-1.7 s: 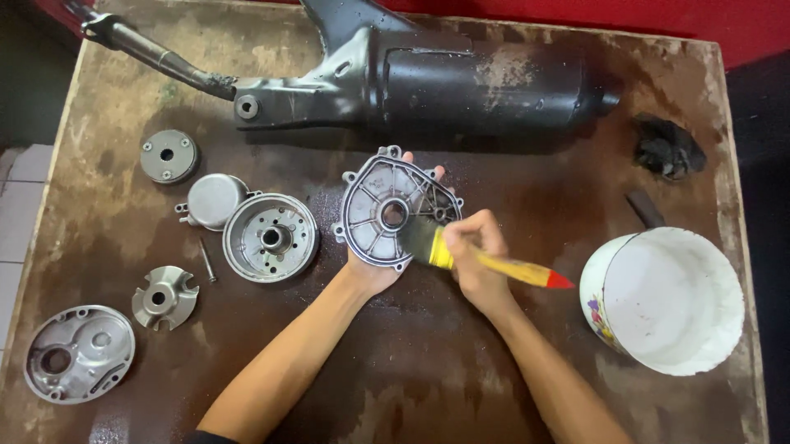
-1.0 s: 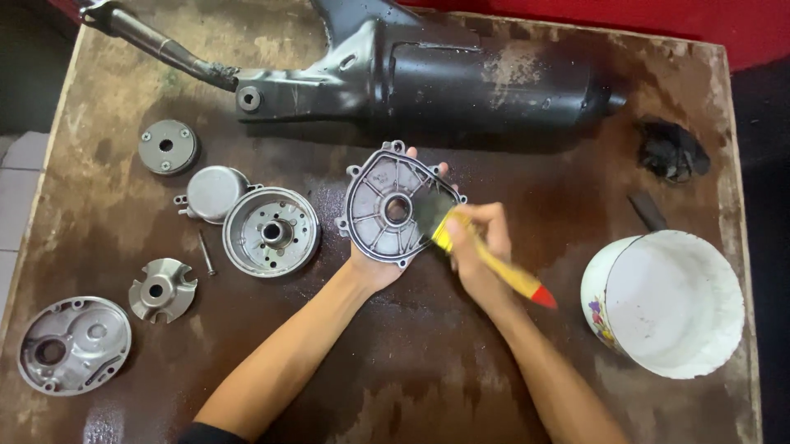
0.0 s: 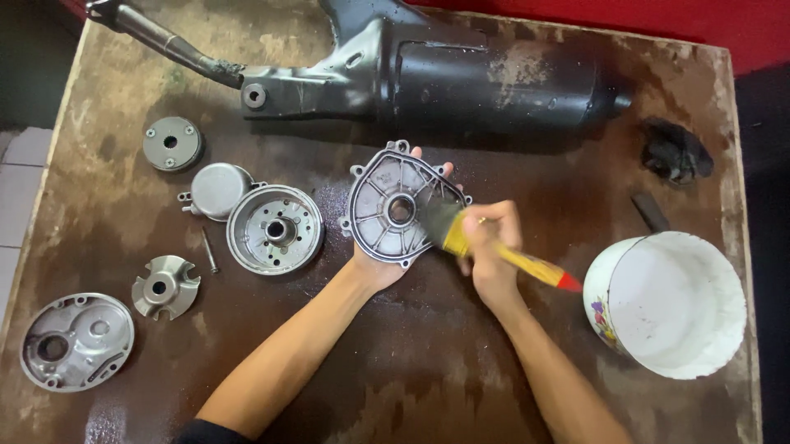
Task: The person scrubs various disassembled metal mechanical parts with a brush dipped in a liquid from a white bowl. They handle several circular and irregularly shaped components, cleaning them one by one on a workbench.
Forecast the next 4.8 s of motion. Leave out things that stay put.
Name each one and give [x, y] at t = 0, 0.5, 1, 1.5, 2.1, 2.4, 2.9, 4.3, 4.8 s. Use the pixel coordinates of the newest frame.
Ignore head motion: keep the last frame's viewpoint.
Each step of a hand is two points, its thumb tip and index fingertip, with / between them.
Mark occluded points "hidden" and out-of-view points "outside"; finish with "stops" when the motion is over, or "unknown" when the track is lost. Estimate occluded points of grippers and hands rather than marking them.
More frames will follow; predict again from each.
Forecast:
right hand: [460, 223]/[463, 218] [458, 233]/[459, 228] [465, 226]/[465, 223] [476, 220]/[479, 217] [472, 226]/[477, 226] [466, 228]/[471, 227] [472, 216]/[477, 214] [468, 218]/[472, 216] [457, 225]/[460, 220]

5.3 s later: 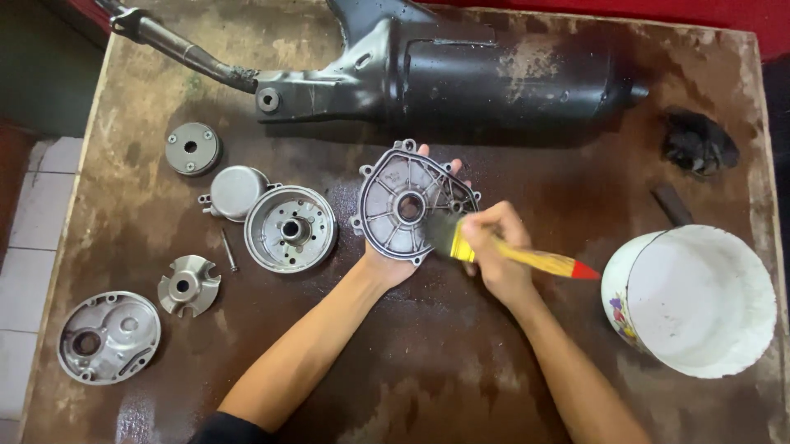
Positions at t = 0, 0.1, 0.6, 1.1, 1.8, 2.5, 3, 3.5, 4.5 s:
ribbed silver engine cover: [413, 205] [417, 204] [413, 206] [430, 201] [429, 197] [419, 200] stops
yellow paintbrush with red tip: [509, 253] [511, 252] [574, 268] [756, 271] [566, 230] [534, 246] [533, 249] [518, 266] [509, 267]
left hand: [390, 176]/[426, 149] [390, 173]/[429, 148] [394, 175]/[422, 149] [398, 166]/[437, 142] [417, 170]/[439, 139] [413, 173]/[430, 139] [414, 174]/[429, 141] [415, 176]/[428, 138] [408, 173]/[429, 141]
right hand: [465, 226]/[470, 224] [473, 223]/[477, 221] [520, 236]/[527, 236] [704, 256]/[711, 262] [526, 199]/[524, 203] [492, 222]/[492, 224] [487, 226]/[488, 225] [489, 227]/[493, 226] [494, 221]/[498, 220]

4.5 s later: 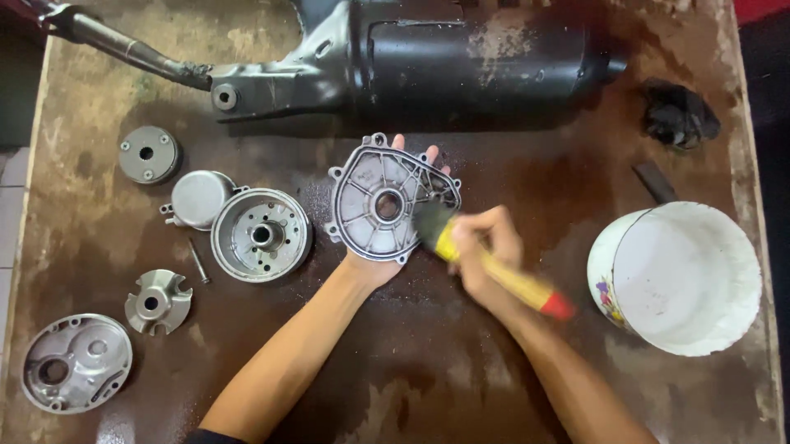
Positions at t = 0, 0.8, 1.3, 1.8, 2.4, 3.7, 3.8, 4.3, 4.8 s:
ribbed silver engine cover: [391, 201] [396, 209] [400, 208] [405, 209] [400, 211] stops
yellow paintbrush with red tip: [491, 265] [479, 266] [491, 253] [504, 241] [493, 264] [505, 245] [481, 271] [498, 255] [504, 243]
left hand: [379, 174]/[400, 136] [381, 174]/[411, 141] [394, 178]/[412, 141] [401, 176]/[426, 143] [390, 171]/[421, 143] [389, 179]/[410, 141] stops
right hand: [473, 218]/[478, 216] [462, 225]/[468, 216] [471, 216]/[478, 209] [486, 204]/[490, 196] [465, 221]/[473, 215] [470, 215]/[478, 209] [459, 230]/[471, 221] [468, 219]/[476, 209] [472, 215]/[476, 208]

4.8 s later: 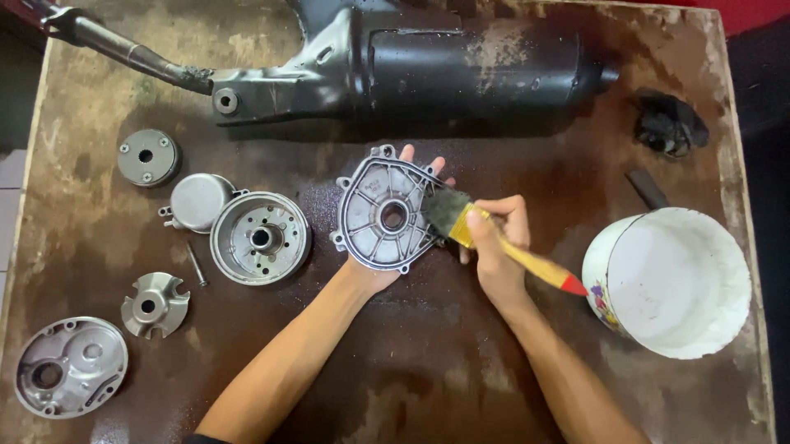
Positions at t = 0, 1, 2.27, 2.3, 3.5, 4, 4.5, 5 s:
yellow paintbrush with red tip: [504, 248] [508, 256] [512, 239] [511, 240] [489, 264] [488, 268] [503, 252] [512, 243]
left hand: [388, 179]/[409, 147] [379, 178]/[405, 146] [393, 181]/[423, 152] [393, 180]/[425, 152] [387, 179]/[416, 149] stops
right hand: [472, 220]/[476, 214] [460, 234]/[468, 228] [485, 212]/[491, 204] [490, 209]/[493, 203] [450, 239]/[455, 232] [463, 228]/[466, 222] [475, 217]/[476, 212] [478, 216]/[480, 212]

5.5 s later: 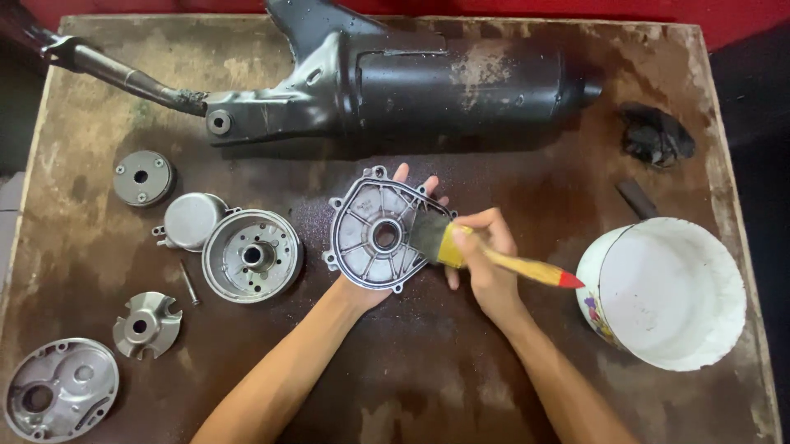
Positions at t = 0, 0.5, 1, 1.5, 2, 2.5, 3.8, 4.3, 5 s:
yellow paintbrush with red tip: [494, 259] [488, 264] [481, 275] [474, 283] [481, 267] [483, 264] [475, 275] [472, 282] [482, 264]
right hand: [451, 239]/[454, 236] [439, 250]/[443, 241] [438, 253]/[443, 244] [444, 249]/[449, 235] [452, 236]/[452, 226] [443, 244]/[440, 237] [428, 260]/[428, 253] [433, 256]/[435, 247] [445, 241]/[440, 236]

